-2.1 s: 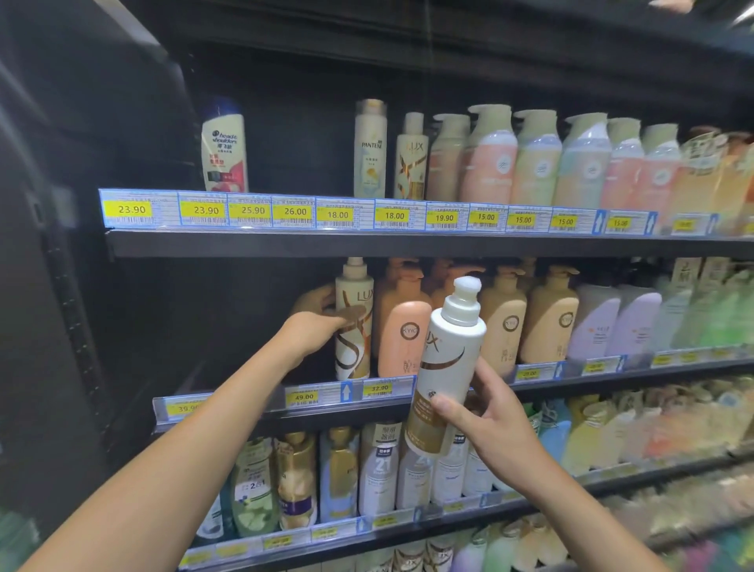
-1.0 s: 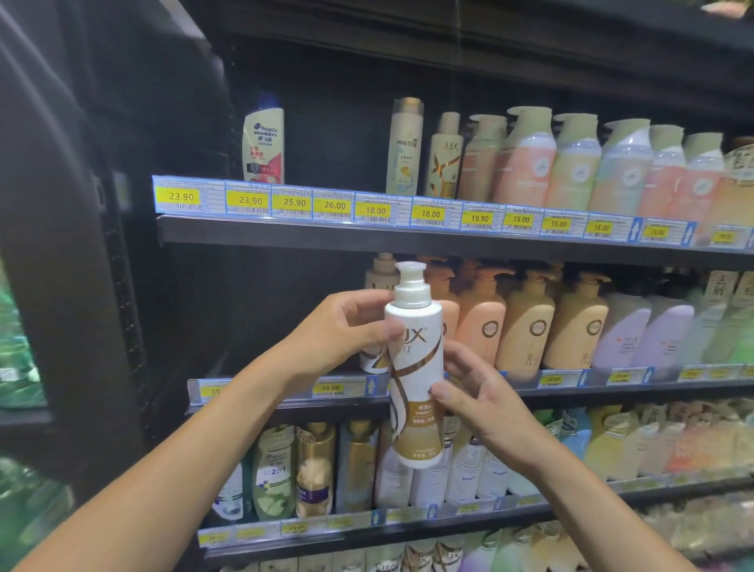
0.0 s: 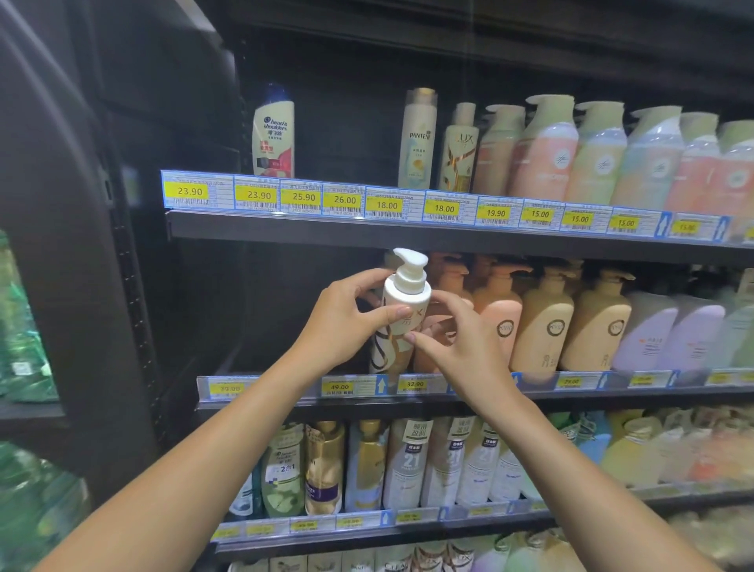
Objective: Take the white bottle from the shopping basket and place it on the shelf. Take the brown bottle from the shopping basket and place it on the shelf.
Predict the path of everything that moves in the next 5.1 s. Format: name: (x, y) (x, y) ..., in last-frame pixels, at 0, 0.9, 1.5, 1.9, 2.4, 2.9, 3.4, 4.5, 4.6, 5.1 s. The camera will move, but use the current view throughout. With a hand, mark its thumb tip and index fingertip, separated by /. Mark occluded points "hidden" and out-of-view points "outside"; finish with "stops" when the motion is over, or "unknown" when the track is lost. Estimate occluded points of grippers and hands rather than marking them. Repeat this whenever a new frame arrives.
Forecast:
left hand: (407, 309)/(404, 274) (402, 290)/(394, 271) (376, 331)/(358, 292) (259, 490)/(238, 421) outside outside outside outside outside outside
right hand: (403, 335)/(417, 292) (411, 324)/(428, 285) (407, 380)/(412, 373) (315, 486)/(315, 424) outside outside outside outside outside outside

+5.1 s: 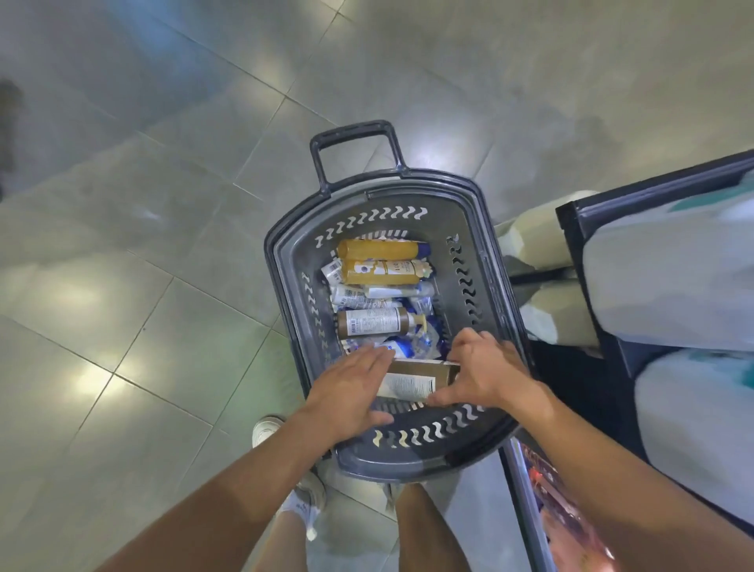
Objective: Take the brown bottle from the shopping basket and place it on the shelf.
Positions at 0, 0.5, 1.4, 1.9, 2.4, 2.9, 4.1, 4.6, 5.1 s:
brown Spes pump bottle: (412, 381) (397, 360) (241, 354) (244, 348) (251, 346) (249, 348) hidden hidden hidden
brown Spes pump bottle: (373, 322) (373, 322) (367, 322) (356, 324) (343, 305) (354, 309) hidden hidden hidden
left hand: (396, 414)/(395, 343) (396, 400)/(388, 336) (264, 373)/(232, 342) (266, 365)/(234, 331) (272, 364)/(241, 329) (270, 366)/(238, 337) unknown
right hand: (425, 404)/(446, 361) (431, 310)/(425, 310) (392, 343)/(396, 311) (377, 340)/(381, 304) (339, 324)/(359, 287) (345, 324)/(364, 304) unknown

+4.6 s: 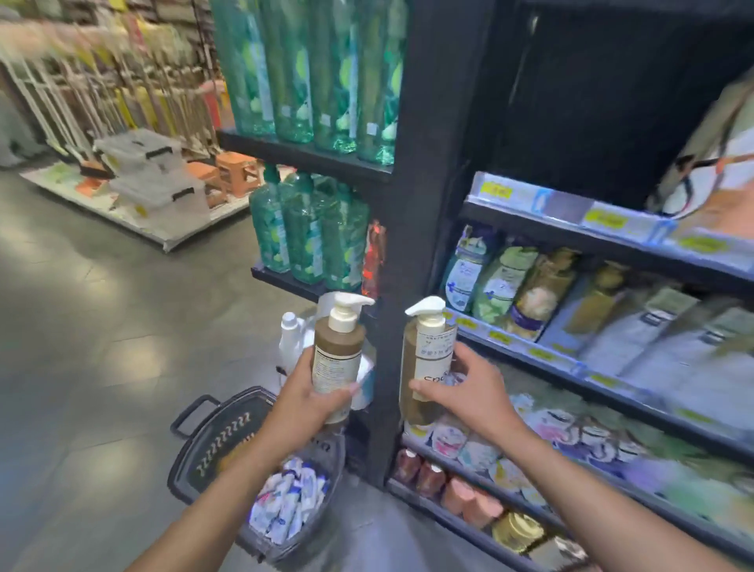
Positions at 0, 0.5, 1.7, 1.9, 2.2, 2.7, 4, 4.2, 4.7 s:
brown Spes pump bottle: (337, 362) (491, 256) (473, 202) (474, 207) (478, 205) (567, 202) (695, 105) (682, 121) (670, 131)
brown Spes pump bottle: (426, 366) (611, 301) (655, 119) (651, 118) (679, 67) stops
left hand: (363, 387)/(346, 350) (501, 290)/(485, 245) (487, 238)/(485, 199) (489, 241)/(486, 204) (494, 240)/(494, 205) (581, 225)/(613, 234) (686, 141)/(703, 91) (674, 161)/(683, 117) (661, 160)/(628, 136)
right hand: (419, 386)/(434, 346) (561, 323)/(586, 279) (625, 150)/(653, 157) (626, 154)/(641, 158) (629, 144)/(651, 127) (603, 160)/(568, 134) (679, 134)/outside (668, 151)/(753, 76) (666, 139)/(729, 96)

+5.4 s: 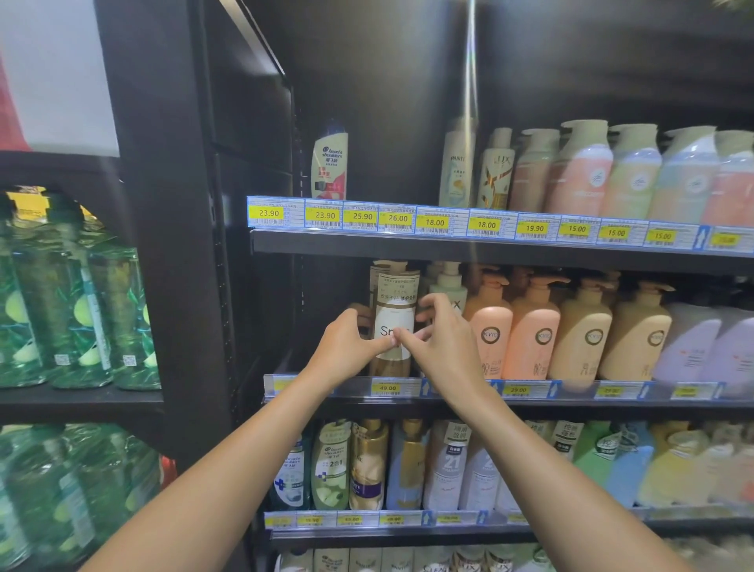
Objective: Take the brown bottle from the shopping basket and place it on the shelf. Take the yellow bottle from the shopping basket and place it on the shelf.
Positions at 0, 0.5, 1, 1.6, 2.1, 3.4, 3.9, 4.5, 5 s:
left hand: (399, 337)/(372, 321) (398, 344)/(374, 319) (336, 399)/(319, 355) outside outside outside outside outside outside
right hand: (397, 331)/(419, 307) (409, 358)/(422, 339) (370, 413)/(375, 385) outside/(48, 547) outside outside outside outside outside

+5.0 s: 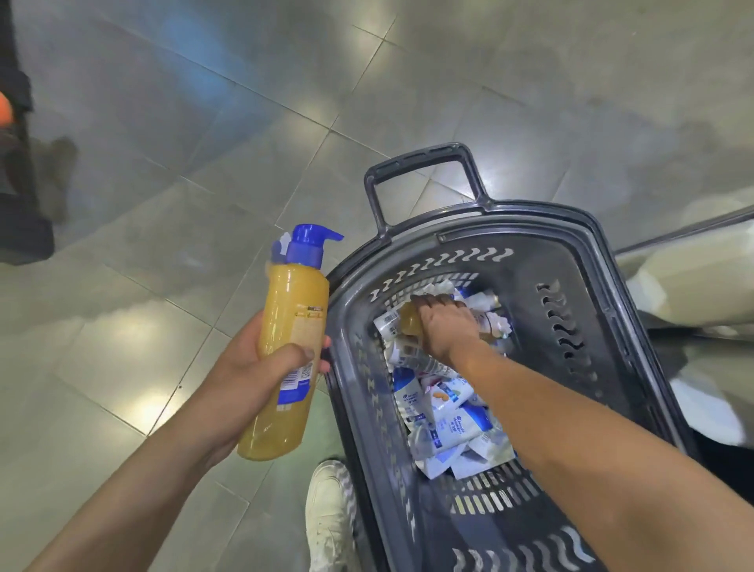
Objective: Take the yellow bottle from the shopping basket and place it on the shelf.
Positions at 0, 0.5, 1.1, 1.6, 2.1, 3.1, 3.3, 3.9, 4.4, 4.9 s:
yellow bottle with blue pump: (289, 351) (265, 381) hidden hidden hidden hidden hidden hidden hidden hidden
yellow bottle with blue pump: (442, 322) (478, 318) (630, 393) hidden hidden hidden hidden hidden hidden hidden
left hand: (307, 354)/(310, 323) (228, 326)/(297, 360) unknown
right hand: (428, 339)/(425, 321) (469, 347)/(485, 288) unknown

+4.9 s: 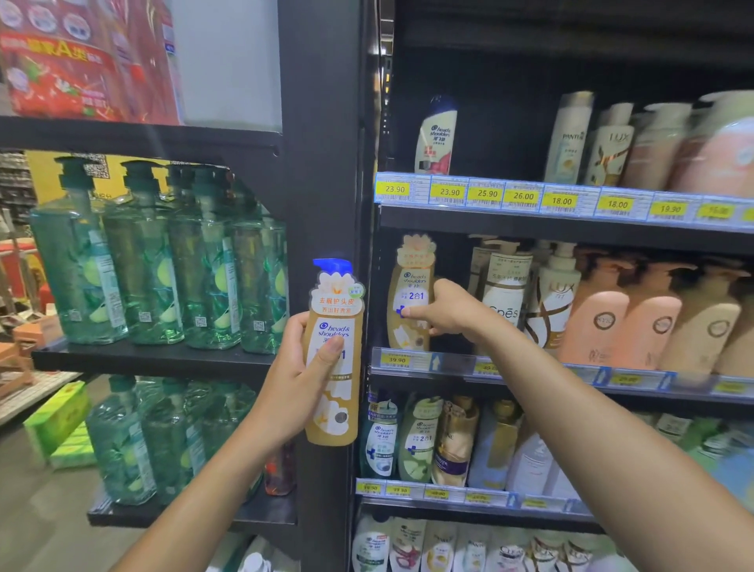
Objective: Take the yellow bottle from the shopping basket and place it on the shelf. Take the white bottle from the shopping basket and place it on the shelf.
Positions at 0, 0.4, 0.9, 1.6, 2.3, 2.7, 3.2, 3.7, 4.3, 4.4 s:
yellow bottle with blue pump: (333, 362) (335, 362) (366, 367) (469, 285) (455, 301) stops
left hand: (340, 336)/(333, 322) (342, 336)/(333, 321) (384, 343)/(371, 323) (418, 300)/(386, 260) (425, 306)/(378, 274) (425, 305)/(381, 275) (425, 307)/(378, 268) (423, 329)/(386, 278) (345, 517)/(325, 442) (303, 562)/(281, 482)
right hand: (402, 310)/(420, 304) (395, 309)/(405, 300) (417, 291)/(415, 280) (469, 281)/(475, 239) (452, 281)/(479, 267) (462, 278)/(484, 264) (460, 290)/(482, 272) (467, 322)/(476, 273) (398, 500)/(393, 418) (364, 534)/(359, 449)

